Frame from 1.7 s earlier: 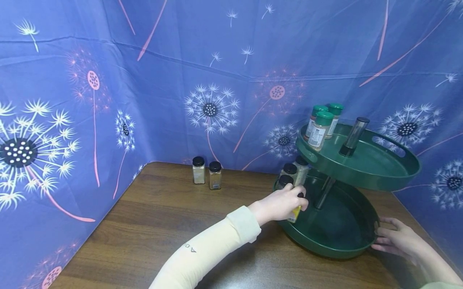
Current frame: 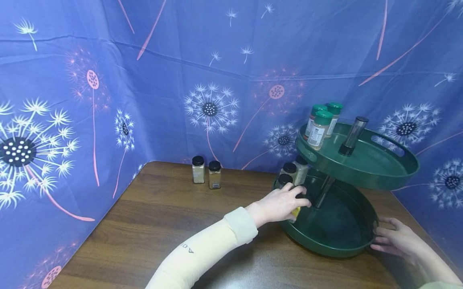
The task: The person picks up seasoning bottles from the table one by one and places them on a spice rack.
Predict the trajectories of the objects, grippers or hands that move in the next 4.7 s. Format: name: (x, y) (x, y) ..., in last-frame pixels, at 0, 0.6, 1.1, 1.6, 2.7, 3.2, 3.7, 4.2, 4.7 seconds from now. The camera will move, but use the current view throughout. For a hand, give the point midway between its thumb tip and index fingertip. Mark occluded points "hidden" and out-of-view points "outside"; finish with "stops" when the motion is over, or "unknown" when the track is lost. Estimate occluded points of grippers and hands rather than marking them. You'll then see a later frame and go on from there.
left hand: (309, 215) (301, 208) (287, 197) (263, 187) (232, 176) (230, 175) (228, 177) (225, 180) (224, 180)

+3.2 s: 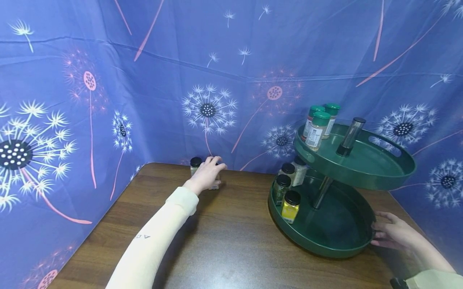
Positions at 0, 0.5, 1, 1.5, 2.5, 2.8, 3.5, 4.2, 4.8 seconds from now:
black-lidded jar of brown spice: (215, 184) (216, 182) (215, 182) (214, 182) (217, 182) (218, 180) (219, 178) (224, 179) (229, 182)

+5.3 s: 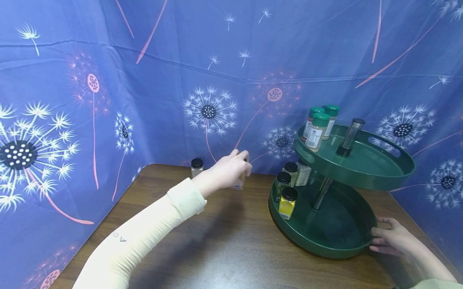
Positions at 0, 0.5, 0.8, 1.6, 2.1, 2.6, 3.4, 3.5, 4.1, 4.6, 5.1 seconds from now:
black-lidded jar of brown spice: (239, 182) (254, 186) (262, 189) (280, 198) (289, 202) (295, 208) (303, 215) (303, 216) (302, 222) (303, 225) (303, 226)
left hand: (249, 181) (265, 189) (273, 191) (293, 200) (302, 205) (307, 212) (314, 220) (315, 220) (313, 225) (312, 230) (312, 232)

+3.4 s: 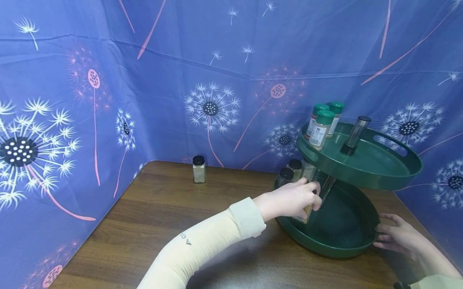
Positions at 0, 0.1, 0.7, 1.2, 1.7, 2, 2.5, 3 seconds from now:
black-lidded jar of brown spice: (305, 214) (306, 215) (304, 221) (305, 224) (305, 225) (305, 225) (303, 225) (300, 221)
left hand: (317, 219) (317, 220) (315, 225) (315, 229) (315, 231) (314, 231) (314, 230) (310, 226)

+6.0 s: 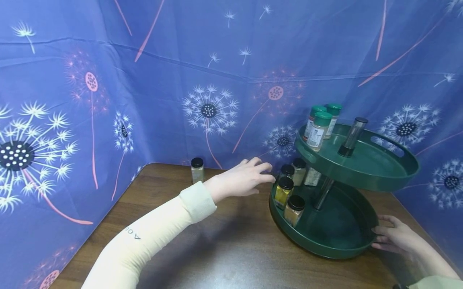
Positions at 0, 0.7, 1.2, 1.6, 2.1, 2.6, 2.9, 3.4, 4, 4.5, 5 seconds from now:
left hand: (272, 189) (251, 177) (237, 172) (228, 170) (218, 170) (213, 170) (213, 171) (212, 171) (207, 176) stops

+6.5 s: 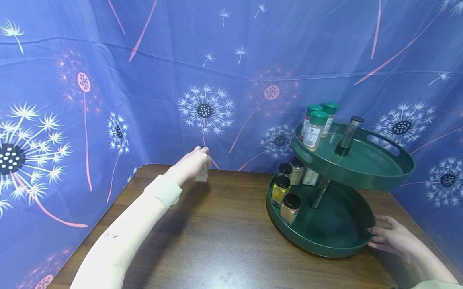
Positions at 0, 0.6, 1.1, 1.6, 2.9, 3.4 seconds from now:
black-lidded jar of pale spice: (202, 174) (205, 175) (210, 176) (215, 177) (245, 188) (259, 196)
left hand: (211, 174) (215, 176) (220, 177) (225, 178) (258, 191) (272, 200)

